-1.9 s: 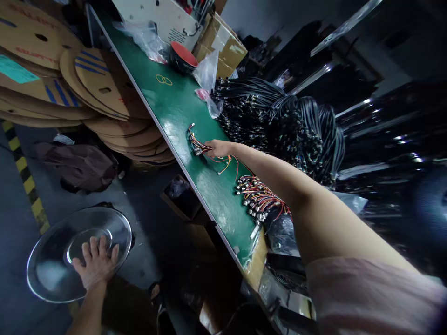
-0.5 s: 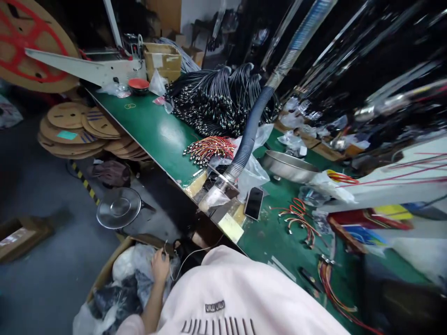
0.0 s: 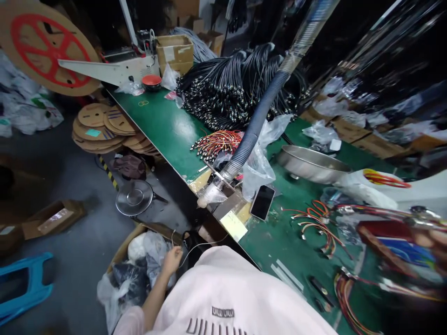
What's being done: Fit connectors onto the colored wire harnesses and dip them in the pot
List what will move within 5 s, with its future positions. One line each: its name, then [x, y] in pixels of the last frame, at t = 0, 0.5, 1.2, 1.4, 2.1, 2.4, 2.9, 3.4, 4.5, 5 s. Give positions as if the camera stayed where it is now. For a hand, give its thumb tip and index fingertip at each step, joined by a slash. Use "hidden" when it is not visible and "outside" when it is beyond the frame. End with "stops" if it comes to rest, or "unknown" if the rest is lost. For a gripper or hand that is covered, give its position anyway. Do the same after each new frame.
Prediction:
small bunch of colored wire harnesses: hidden [410, 275] [343, 326] [329, 316] [306, 234] [299, 230] [305, 225] stops
left hand: [182, 252]/[186, 248] [218, 258]/[217, 255] outside [350, 334]/[337, 321] [293, 331]/[288, 318] outside outside outside [302, 224]/[298, 225] [322, 238]/[310, 238]

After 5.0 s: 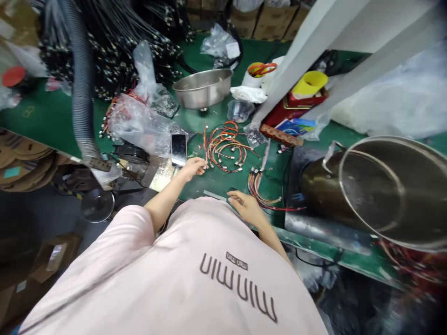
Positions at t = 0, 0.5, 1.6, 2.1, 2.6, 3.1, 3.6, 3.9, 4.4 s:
left hand: [209, 160]/[205, 164] [207, 169]/[205, 161] [75, 155]/[78, 152] [98, 137]/[93, 129] [98, 111]/[107, 120] [113, 123]/[112, 109] [125, 126]/[114, 104] [123, 123]/[114, 102] [125, 119]/[113, 98]
right hand: [229, 198]/[225, 195] [234, 210]/[229, 206] [173, 188]/[172, 189] [172, 189]/[169, 184] [177, 186]/[173, 185] [177, 183]/[176, 185] stops

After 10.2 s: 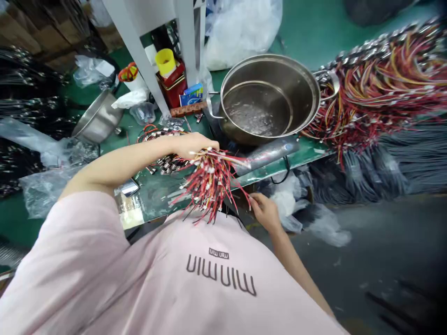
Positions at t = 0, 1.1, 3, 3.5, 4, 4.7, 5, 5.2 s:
small bunch of colored wire harnesses: hidden hidden [61, 204] [58, 183] [55, 160] outside [46, 95] [145, 146]
left hand: [206, 156]/[213, 154] [192, 197]/[188, 196] unknown
right hand: [250, 198]/[247, 197] [224, 183]/[219, 185] unknown

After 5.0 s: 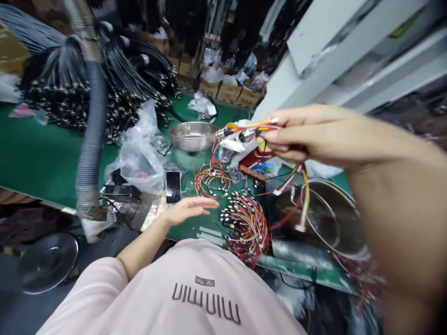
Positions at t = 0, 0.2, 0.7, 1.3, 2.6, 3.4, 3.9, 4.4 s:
small bunch of colored wire harnesses: [265, 135] [256, 190] [250, 229] [250, 226] [242, 221] [239, 219] [238, 218] [190, 207]
left hand: [203, 209]/[215, 201] [215, 185]/[246, 199] [216, 174]/[226, 172] [282, 237]/[270, 237] [254, 227]/[256, 227] [245, 232]/[246, 213] [245, 218]/[248, 222] [220, 204]/[222, 218]
right hand: [257, 139]/[266, 149] [261, 195]/[268, 205] [272, 233]/[273, 241] [278, 231]/[269, 227] [260, 225]/[257, 233] [243, 221]/[247, 232] [241, 223]/[239, 229] [268, 234]/[262, 233]

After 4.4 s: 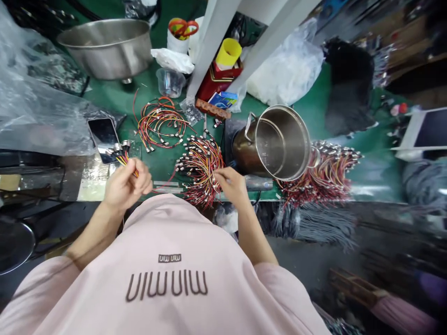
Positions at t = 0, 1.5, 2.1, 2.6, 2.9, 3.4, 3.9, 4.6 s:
small bunch of colored wire harnesses: [129, 165] [194, 173] [190, 173] [189, 172] [189, 171] [156, 165] [148, 168] [179, 166]
left hand: [137, 155]/[142, 173] [214, 177]/[206, 180] [207, 180]/[202, 191] [202, 178]/[199, 183] [202, 178]/[199, 184] [166, 161]/[168, 168] [156, 161]/[161, 166] [187, 150]/[189, 157]
right hand: [212, 175]/[208, 176] [203, 169]/[205, 174] [202, 167]/[209, 172] [199, 167]/[204, 159] [198, 163]/[201, 156] [216, 149]/[214, 150] [204, 151]/[206, 154] [188, 173]/[187, 175]

